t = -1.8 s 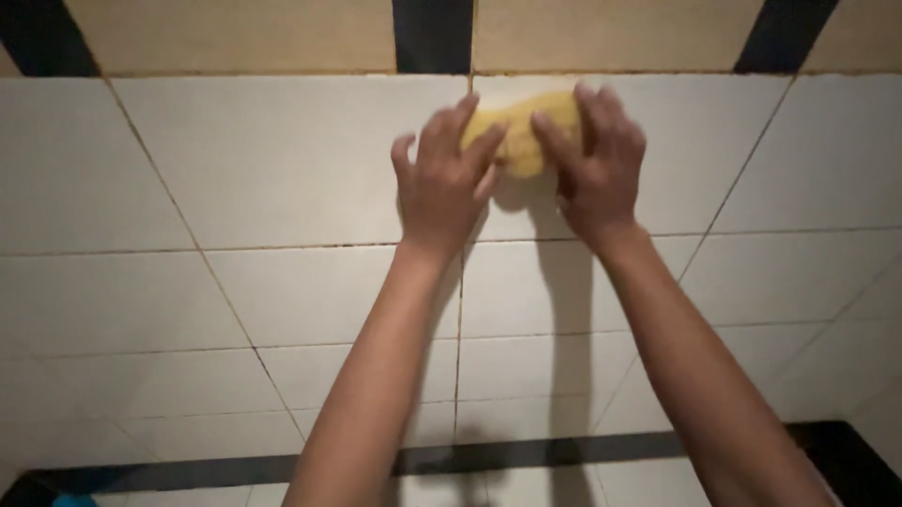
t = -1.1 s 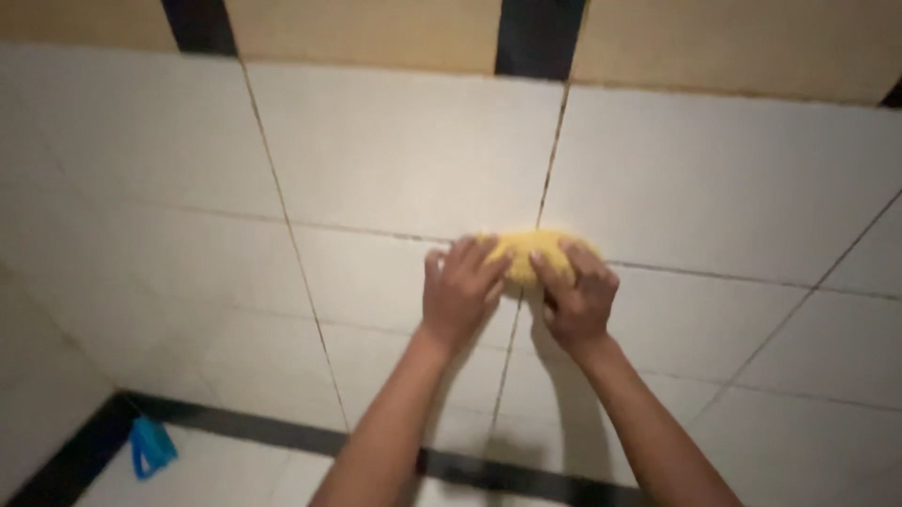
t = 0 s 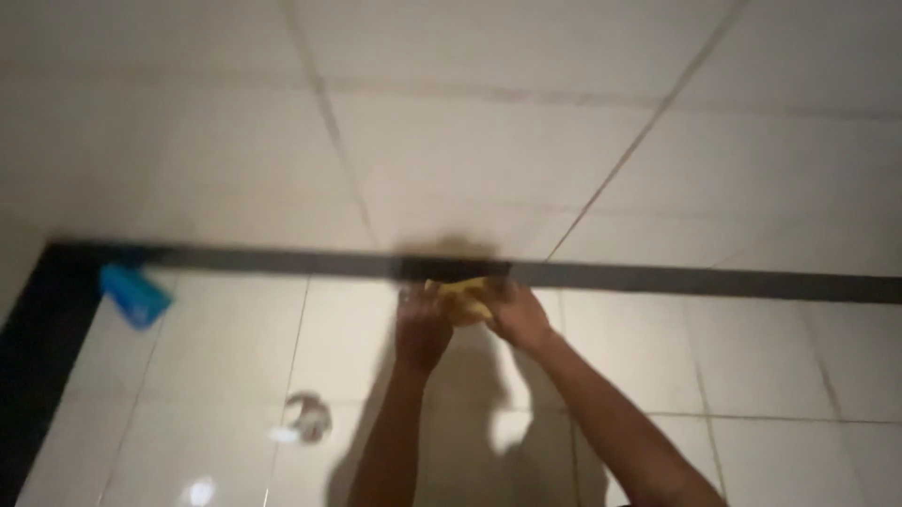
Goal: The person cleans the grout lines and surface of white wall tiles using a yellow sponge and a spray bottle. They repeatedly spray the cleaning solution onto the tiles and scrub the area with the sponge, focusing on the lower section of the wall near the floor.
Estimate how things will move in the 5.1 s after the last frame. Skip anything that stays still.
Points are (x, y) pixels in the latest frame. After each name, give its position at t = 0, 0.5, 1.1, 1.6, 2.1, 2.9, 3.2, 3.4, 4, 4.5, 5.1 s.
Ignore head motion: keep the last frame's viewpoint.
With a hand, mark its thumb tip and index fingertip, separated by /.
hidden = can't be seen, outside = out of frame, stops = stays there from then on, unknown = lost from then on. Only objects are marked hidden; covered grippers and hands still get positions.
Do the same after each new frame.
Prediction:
yellow sponge: (464, 300) (391, 380) (415, 378) stops
clear spray bottle with white nozzle: (304, 420) (304, 420) (304, 420) (297, 382) (525, 304) (621, 344) (603, 332) (632, 356) (621, 344) (653, 323) (646, 341)
left hand: (448, 308)/(446, 289) (382, 398)/(383, 366) (283, 454)/(254, 421) (300, 429)/(273, 394) (528, 286)/(536, 266) (608, 324)/(622, 314) (596, 305)/(606, 296) (582, 312)/(593, 296) (544, 317)/(547, 318) (546, 316)/(549, 317) (550, 314)/(557, 308)
right hand: (484, 313)/(468, 283) (415, 388)/(395, 349) (266, 444)/(241, 388) (282, 400)/(268, 370) (520, 300)/(529, 271) (604, 336)/(617, 304) (597, 335)/(601, 304) (602, 339)/(597, 309) (580, 334)/(584, 313) (623, 306)/(635, 289) (607, 327)/(615, 311)

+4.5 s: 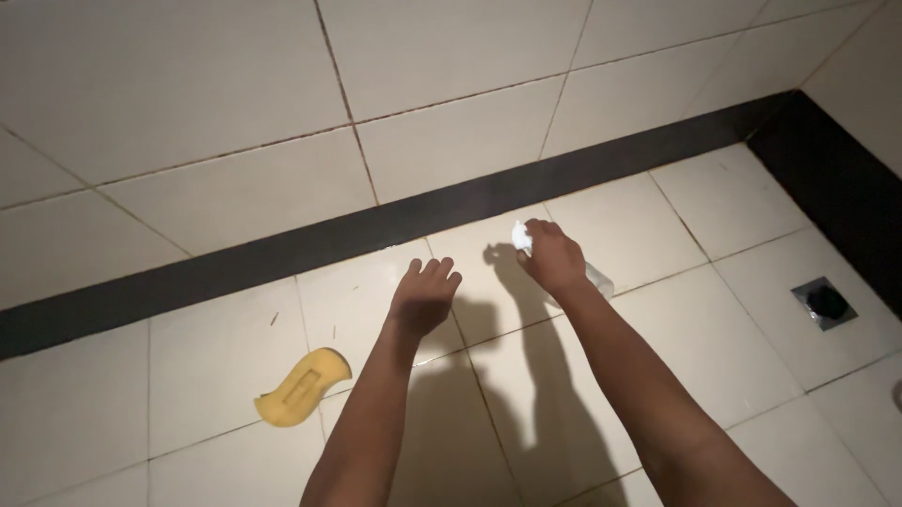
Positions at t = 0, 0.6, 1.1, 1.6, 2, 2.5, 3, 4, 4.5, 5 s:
clear spray bottle with white nozzle: (564, 262) (561, 281) (534, 277) (542, 248) (560, 227) (526, 258) (481, 251) (470, 223) (481, 222) (460, 224)
left hand: (444, 286)/(447, 287) (447, 284)/(453, 276) (443, 284)/(446, 276) (445, 277)/(449, 263) (456, 281)/(459, 270) (475, 284)/(477, 249) (491, 262)/(464, 237) (544, 190)/(526, 179) (559, 186)/(542, 185) (528, 178)/(511, 180)
right hand: (519, 257)/(528, 237) (510, 281)/(515, 263) (481, 281)/(483, 259) (494, 252)/(500, 229) (531, 225)/(551, 210) (491, 235)/(509, 226) (458, 225)/(458, 227) (559, 259)/(570, 228) (545, 242)/(555, 216) (538, 237)/(547, 211)

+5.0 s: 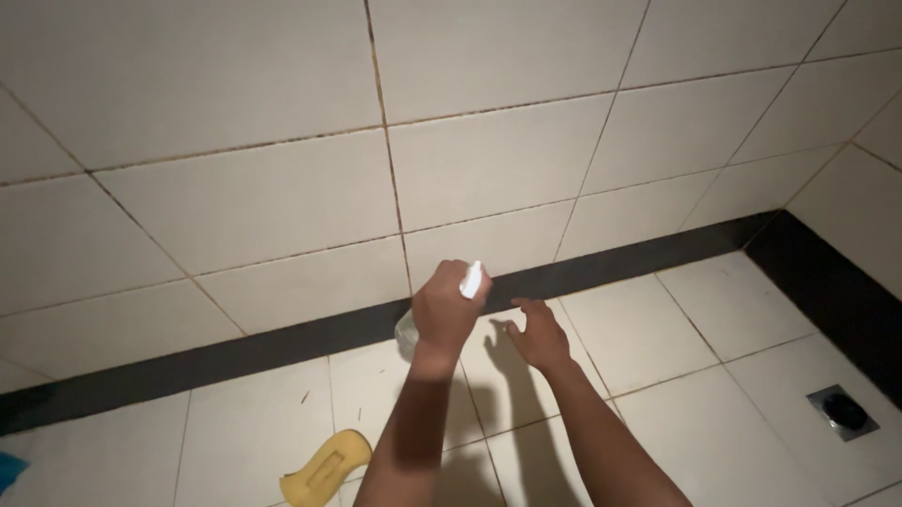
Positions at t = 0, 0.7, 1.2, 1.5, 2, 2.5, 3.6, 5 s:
clear spray bottle with white nozzle: (434, 311) (371, 324) (425, 293) (509, 288) (577, 276) (555, 289) (549, 271) (545, 283)
left hand: (483, 269)/(470, 271) (410, 270)/(400, 280) (438, 262)/(429, 245) (501, 270)/(467, 224) (506, 280)/(493, 244) (489, 295)/(482, 259) (414, 260)/(413, 211) (411, 278)/(409, 236)
right hand: (508, 325)/(516, 301) (420, 305)/(429, 261) (401, 312)/(418, 264) (489, 267)/(508, 230) (554, 267)/(553, 232) (536, 288)/(539, 266) (516, 263)/(507, 238) (517, 270)/(511, 242)

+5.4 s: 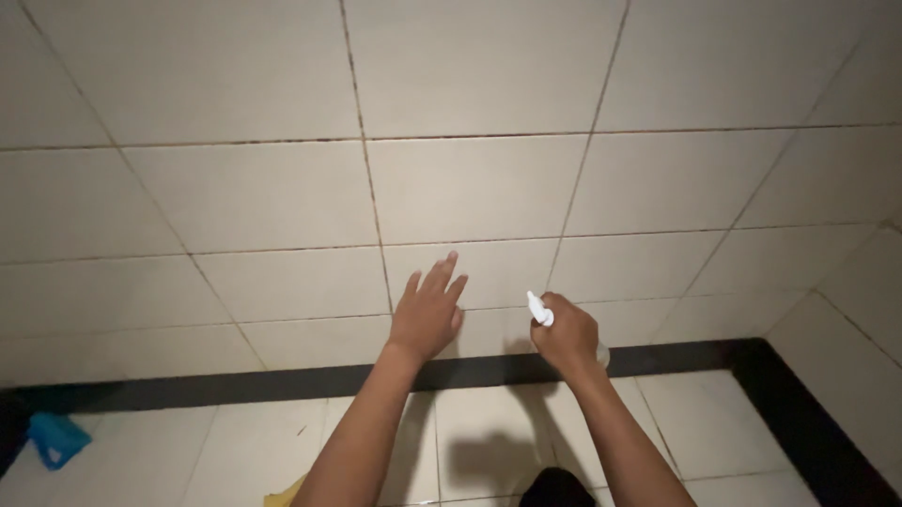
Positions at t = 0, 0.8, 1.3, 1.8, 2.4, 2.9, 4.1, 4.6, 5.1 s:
yellow sponge: (286, 496) (286, 496) (286, 496) (286, 496) (286, 496) (307, 449) (446, 218) (453, 233) (468, 244)
clear spray bottle with white nozzle: (567, 331) (495, 369) (395, 376) (297, 415) (279, 424) (279, 424) hidden hidden hidden
left hand: (456, 312)/(461, 277) (404, 361)/(409, 334) (326, 367)/(328, 348) (246, 409)/(225, 398) (243, 416)/(235, 393) (251, 409)/(243, 389) (406, 234)/(396, 195) (416, 231)/(419, 207) (360, 180)/(357, 149)
right hand: (539, 317)/(539, 303) (476, 359)/(474, 358) (391, 381)/(387, 366) (284, 428)/(285, 407) (302, 426)/(305, 386) (286, 421)/(274, 391) (436, 242)/(426, 213) (449, 241)/(438, 219) (450, 257)/(449, 231)

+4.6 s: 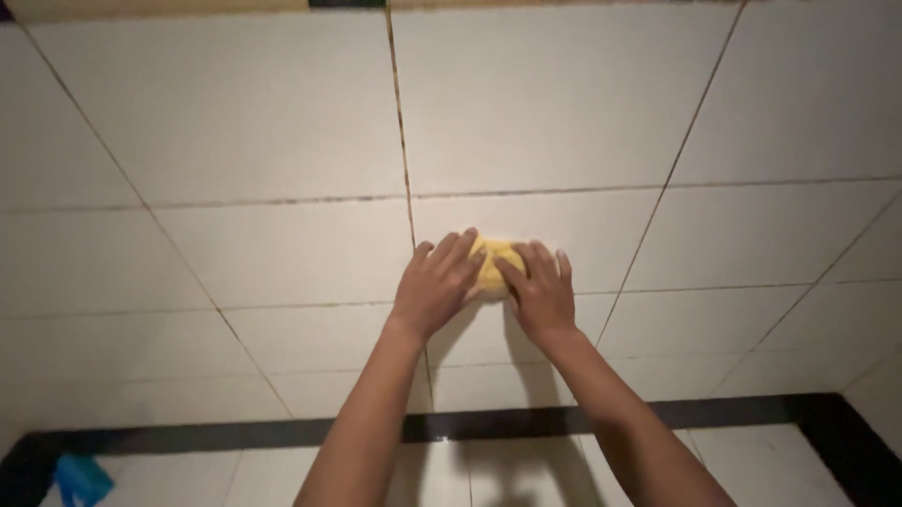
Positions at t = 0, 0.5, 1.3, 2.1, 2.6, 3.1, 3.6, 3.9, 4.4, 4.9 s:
yellow sponge: (493, 268) (510, 280) (540, 194) (629, 121) (606, 122) (583, 154) (604, 221) (530, 279) (507, 287) (502, 288)
left hand: (472, 278)/(477, 247) (401, 214)/(399, 174) (402, 227)/(407, 190) (432, 250)/(434, 214) (424, 257)/(430, 223) (413, 259)/(418, 229) (409, 251)/(414, 221) (408, 251)/(423, 223) (399, 264)/(419, 228) (398, 268)/(414, 228)
right hand: (510, 287)/(497, 261) (511, 308)/(512, 275) (512, 196)/(522, 171) (604, 147)/(610, 92) (575, 157)/(576, 100) (557, 178)/(544, 147) (579, 248)/(575, 214) (503, 303)/(494, 277) (475, 310)/(457, 291) (472, 312)/(461, 288)

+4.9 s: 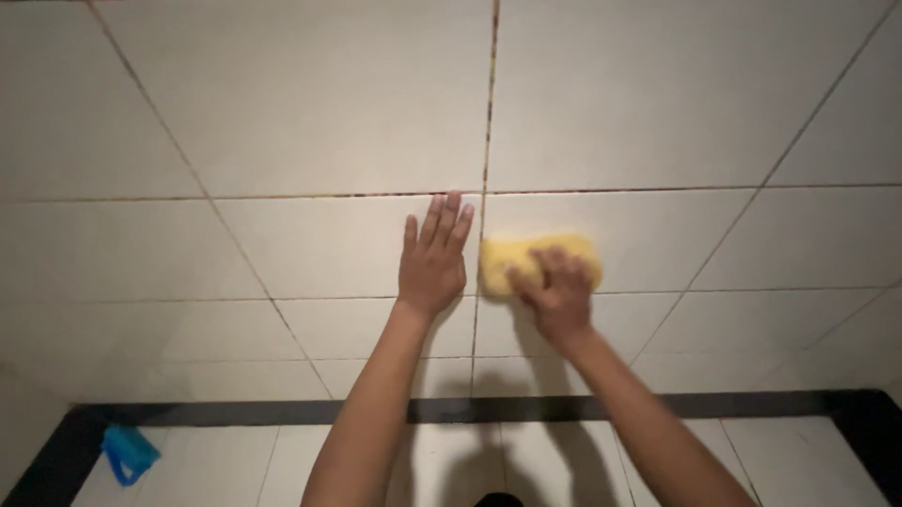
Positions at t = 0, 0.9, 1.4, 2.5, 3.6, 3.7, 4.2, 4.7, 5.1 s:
yellow sponge: (538, 265) (563, 261) (593, 254) (581, 279) (443, 355) (418, 318) (395, 340) (428, 356) (475, 361)
left hand: (451, 246)/(468, 206) (446, 249)/(448, 207) (488, 271)/(481, 231) (463, 302)/(453, 267) (362, 402)/(354, 364) (361, 410)/(349, 369) (370, 410)/(362, 369) (372, 405)/(361, 363) (392, 390)/(387, 349)
right hand: (523, 288)/(513, 265) (559, 283)/(535, 266) (591, 269)/(574, 250) (564, 300)/(568, 283) (455, 370)/(424, 362) (437, 335)/(406, 324) (413, 354)/(380, 343) (443, 368)/(413, 360) (486, 368)/(457, 363)

